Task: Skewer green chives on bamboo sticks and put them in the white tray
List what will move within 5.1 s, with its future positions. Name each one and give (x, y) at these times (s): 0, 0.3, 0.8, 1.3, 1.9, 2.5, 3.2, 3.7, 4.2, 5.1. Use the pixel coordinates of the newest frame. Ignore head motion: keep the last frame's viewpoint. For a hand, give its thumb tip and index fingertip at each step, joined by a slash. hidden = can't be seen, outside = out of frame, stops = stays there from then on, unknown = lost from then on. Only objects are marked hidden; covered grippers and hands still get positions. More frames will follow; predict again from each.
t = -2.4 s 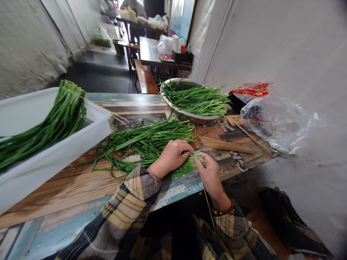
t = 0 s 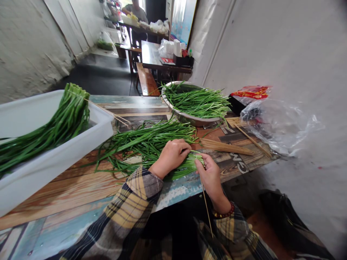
bamboo skewer threaded with green chives: (189, 165) (190, 164) (190, 164) (190, 164) (190, 163) (190, 164) (191, 164) (188, 165) (174, 143) (173, 147)
left hand: (189, 150)/(191, 152) (188, 152)/(191, 155) (189, 153)/(192, 156) (189, 154)/(193, 156) (188, 153)/(193, 157) (189, 154)/(192, 158) (190, 154)/(193, 158) (195, 156)/(197, 155) (178, 126)/(175, 130) (177, 119)/(177, 111)
right hand: (196, 160)/(196, 156) (196, 160)/(196, 156) (196, 160)/(196, 156) (196, 159)/(195, 156) (196, 160)/(195, 155) (196, 160)/(195, 156) (196, 160)/(197, 154) (196, 159)/(195, 153) (183, 125)/(179, 113) (190, 123)/(182, 113)

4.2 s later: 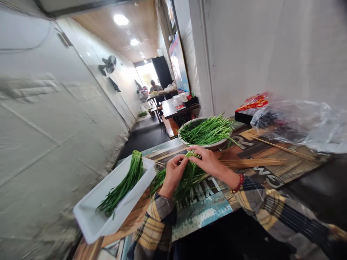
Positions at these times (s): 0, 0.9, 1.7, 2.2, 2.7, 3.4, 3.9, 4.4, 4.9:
bamboo skewer threaded with green chives: (190, 170) (187, 172) (191, 175) (191, 174) (192, 180) (196, 179) stops
left hand: (189, 158)/(190, 161) (182, 157)/(184, 151) (196, 161)/(198, 157) (189, 155)/(188, 145) (194, 159)/(193, 161) (198, 162)/(199, 157) (193, 163)/(192, 167) (183, 161)/(183, 159) (188, 160)/(188, 164)
right hand: (191, 157)/(187, 150) (192, 156)/(188, 151) (196, 157)/(191, 151) (202, 153)/(201, 157) (202, 155)/(200, 159) (204, 157)/(204, 162) stops

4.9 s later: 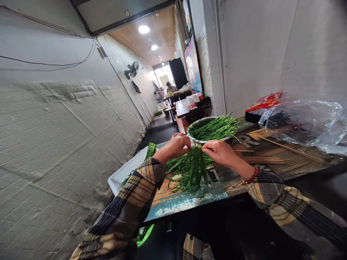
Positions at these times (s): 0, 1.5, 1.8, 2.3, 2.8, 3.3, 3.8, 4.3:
left hand: (190, 149)/(190, 152) (198, 150)/(200, 151) (202, 152)/(200, 156) (190, 144)/(193, 144) (188, 148)/(190, 142) (206, 152)/(207, 151) (206, 153)/(205, 155) (202, 151)/(202, 152)
right hand: (203, 149)/(203, 153) (205, 151)/(206, 156) (206, 153)/(207, 157) (208, 152)/(208, 156) (209, 153)/(210, 157) (209, 153)/(209, 157) (211, 154)/(212, 160) (211, 154)/(212, 159)

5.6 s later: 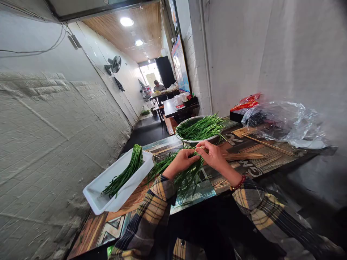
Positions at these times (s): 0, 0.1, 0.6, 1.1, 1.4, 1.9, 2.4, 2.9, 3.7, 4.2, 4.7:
bamboo skewer threaded with green chives: (192, 170) (194, 170) (195, 171) (199, 178) (200, 179) (203, 177) (203, 176) (199, 172) (203, 175) stops
left hand: (201, 157)/(200, 159) (202, 158)/(201, 161) (202, 160)/(200, 161) (198, 163)/(198, 162) (193, 158)/(195, 159) (197, 166)/(198, 165) (198, 164)/(198, 167) (197, 160)/(199, 162) (201, 164)/(203, 165) stops
right hand: (197, 149)/(197, 148) (198, 148)/(198, 151) (201, 151)/(200, 154) (207, 164)/(206, 168) (208, 166)/(207, 169) (208, 165)/(207, 169) (209, 166)/(208, 169) (204, 162)/(202, 164) (206, 166)/(204, 166) stops

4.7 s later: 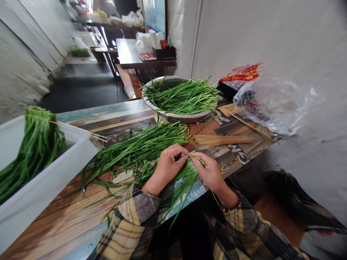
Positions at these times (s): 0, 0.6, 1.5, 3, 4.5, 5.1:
left hand: (187, 156)/(190, 158) (186, 155)/(188, 158) (186, 156)/(188, 157) (185, 165)/(189, 166) (170, 146)/(172, 146) (179, 151)/(184, 148)

